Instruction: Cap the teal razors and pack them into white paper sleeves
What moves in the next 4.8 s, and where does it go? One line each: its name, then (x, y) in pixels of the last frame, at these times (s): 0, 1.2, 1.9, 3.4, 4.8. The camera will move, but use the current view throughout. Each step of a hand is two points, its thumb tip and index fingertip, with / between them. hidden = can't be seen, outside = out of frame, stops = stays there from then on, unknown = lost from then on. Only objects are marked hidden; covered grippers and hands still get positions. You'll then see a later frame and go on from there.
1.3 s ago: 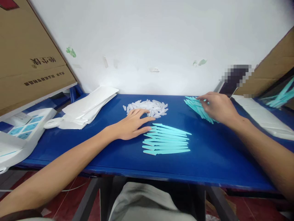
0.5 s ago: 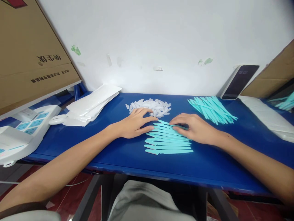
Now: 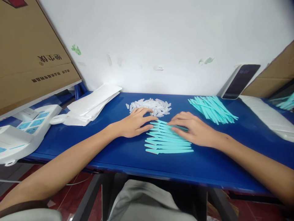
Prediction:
teal razor: (169, 124) (170, 124) (167, 123) (176, 118) (173, 117)
clear plastic razor cap: hidden hidden hidden (154, 115) (160, 117)
left hand: (153, 127)/(159, 121) (135, 111)/(137, 109) (149, 121)/(158, 115) (153, 116)/(152, 117) (160, 117)/(160, 120)
right hand: (172, 129)/(166, 127) (182, 121)/(178, 122) (173, 127)/(166, 126) (182, 119)/(177, 119) (178, 118)/(172, 117)

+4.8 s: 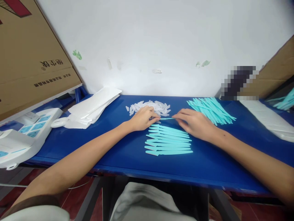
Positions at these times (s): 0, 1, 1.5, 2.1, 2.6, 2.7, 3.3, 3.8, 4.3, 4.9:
teal razor: (170, 128) (170, 128) (170, 126) (172, 124) (174, 122) (173, 123) (174, 118) (173, 121) (168, 124) (174, 123)
clear plastic razor cap: hidden (157, 122) (155, 122) (155, 117) (154, 116) (154, 115) (154, 114) (156, 121) (159, 123) hidden
left hand: (159, 119)/(160, 122) (153, 120)/(157, 119) (153, 122)/(154, 123) (150, 119)/(157, 118) (145, 123)/(146, 125) (146, 124)/(146, 125) (152, 116)/(155, 115) (154, 122)/(156, 122) (159, 124)/(159, 125) (148, 117)/(149, 118)
right hand: (178, 119)/(171, 119) (175, 125)/(170, 125) (177, 127)/(174, 127) (180, 125)/(175, 125) (179, 123)/(174, 123) (179, 123)/(174, 124) (179, 120)/(175, 120) (177, 122)/(174, 123) (172, 124)/(169, 125) (178, 123)/(175, 124)

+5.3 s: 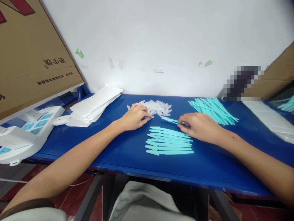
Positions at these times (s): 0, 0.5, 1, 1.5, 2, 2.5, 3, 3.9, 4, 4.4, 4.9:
teal razor: (170, 131) (170, 131) (169, 130) (168, 129) (168, 127) (168, 128) (171, 129) (175, 124) (175, 123) (175, 124) (175, 126)
left hand: (149, 119)/(152, 119) (150, 120)/(151, 121) (150, 120)/(152, 122) (151, 120)/(153, 122) (151, 121)/(152, 122) (151, 120)/(152, 121) (152, 123)/(155, 124) (151, 118)/(155, 120) (150, 120)/(154, 119) (154, 126)/(156, 124) (153, 123)/(155, 123)
right hand: (180, 124)/(182, 127) (176, 126)/(180, 131) (174, 134)/(171, 133) (176, 133)/(171, 132) (175, 131)/(170, 132) (177, 131)/(170, 129) (179, 130)/(171, 130) (180, 125)/(171, 123) (180, 124)/(172, 123) (181, 125)/(174, 124) (180, 128)/(173, 127)

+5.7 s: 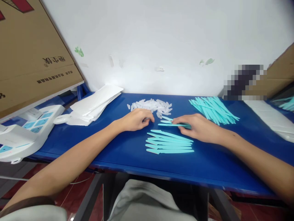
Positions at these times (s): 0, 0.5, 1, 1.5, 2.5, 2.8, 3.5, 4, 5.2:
teal razor: (175, 125) (176, 122) (175, 124) (174, 124) (175, 124) (179, 120) (175, 123) (179, 119) (167, 126)
clear plastic razor cap: (152, 120) (150, 120) (154, 123) (156, 124) (159, 121) (152, 115) (164, 120) (165, 117) (164, 125)
left hand: (147, 120)/(153, 124) (148, 122)/(154, 120) (155, 125)/(154, 123) (156, 126)/(157, 123) (159, 122)/(160, 121) (155, 116)/(154, 118) (162, 120)/(157, 124) (159, 116)/(156, 121) (155, 120)/(156, 119)
right hand: (179, 127)/(171, 125) (180, 124)/(173, 122) (180, 125)/(169, 123) (180, 126)/(168, 125) (176, 125)/(167, 123) (182, 121)/(174, 119) (176, 126)/(171, 125) (179, 120)/(174, 119) (178, 127)/(175, 126)

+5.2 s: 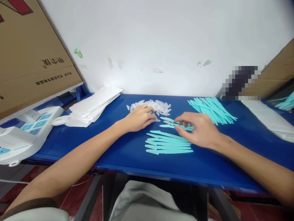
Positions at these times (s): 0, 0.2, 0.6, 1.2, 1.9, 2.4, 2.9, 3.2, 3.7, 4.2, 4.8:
teal razor: (170, 135) (170, 135) (166, 134) (164, 133) (172, 130) (171, 130) (170, 131) (169, 134) (172, 132) (176, 130) (179, 119)
teal razor: (168, 138) (168, 138) (168, 138) (164, 135) (165, 131) (166, 133) (164, 133) (169, 141) stops
left hand: (154, 121)/(156, 120) (154, 123)/(154, 123) (153, 124)/(156, 125) (149, 123)/(154, 123) (151, 124)/(154, 123) (152, 124)/(154, 123) (153, 125)/(154, 124) (154, 126)/(155, 124) (151, 123)/(157, 122) (150, 118)/(158, 118) (156, 131)/(157, 131)
right hand: (177, 128)/(174, 126) (173, 135)/(170, 137) (172, 138)/(165, 139) (172, 138)/(164, 139) (176, 133)/(173, 134) (174, 130)/(167, 131) (171, 132)/(163, 132) (172, 134)/(164, 135) (174, 132)/(166, 133) (176, 131)/(172, 131) (183, 121)/(179, 121)

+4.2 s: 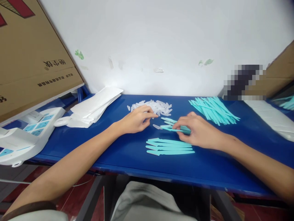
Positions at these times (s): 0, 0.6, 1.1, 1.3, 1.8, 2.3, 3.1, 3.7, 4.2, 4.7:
teal razor: (177, 130) (180, 119) (180, 118) (179, 123) (173, 129) (172, 128) (169, 130) (166, 130) (174, 126) (176, 124)
clear plastic razor cap: (157, 127) (158, 128) (159, 129) (158, 127) (158, 129) (159, 129) (160, 129) (162, 129) (162, 124) (165, 120)
left hand: (151, 119)/(159, 118) (157, 132)/(158, 131) (158, 131)/(160, 132) (157, 131)/(159, 128) (158, 131)/(159, 130) (158, 131)/(159, 130) (160, 130)/(161, 130) (160, 129)/(161, 131) (162, 120)/(153, 126) (163, 119)/(156, 123)
right hand: (178, 131)/(173, 131) (184, 121)/(180, 121) (183, 121)/(180, 116) (181, 124)/(174, 123) (179, 129)/(170, 130) (179, 130)/(168, 131) (177, 132)/(168, 132) (172, 131)/(164, 133) (170, 129)/(165, 127) (174, 125)/(169, 123)

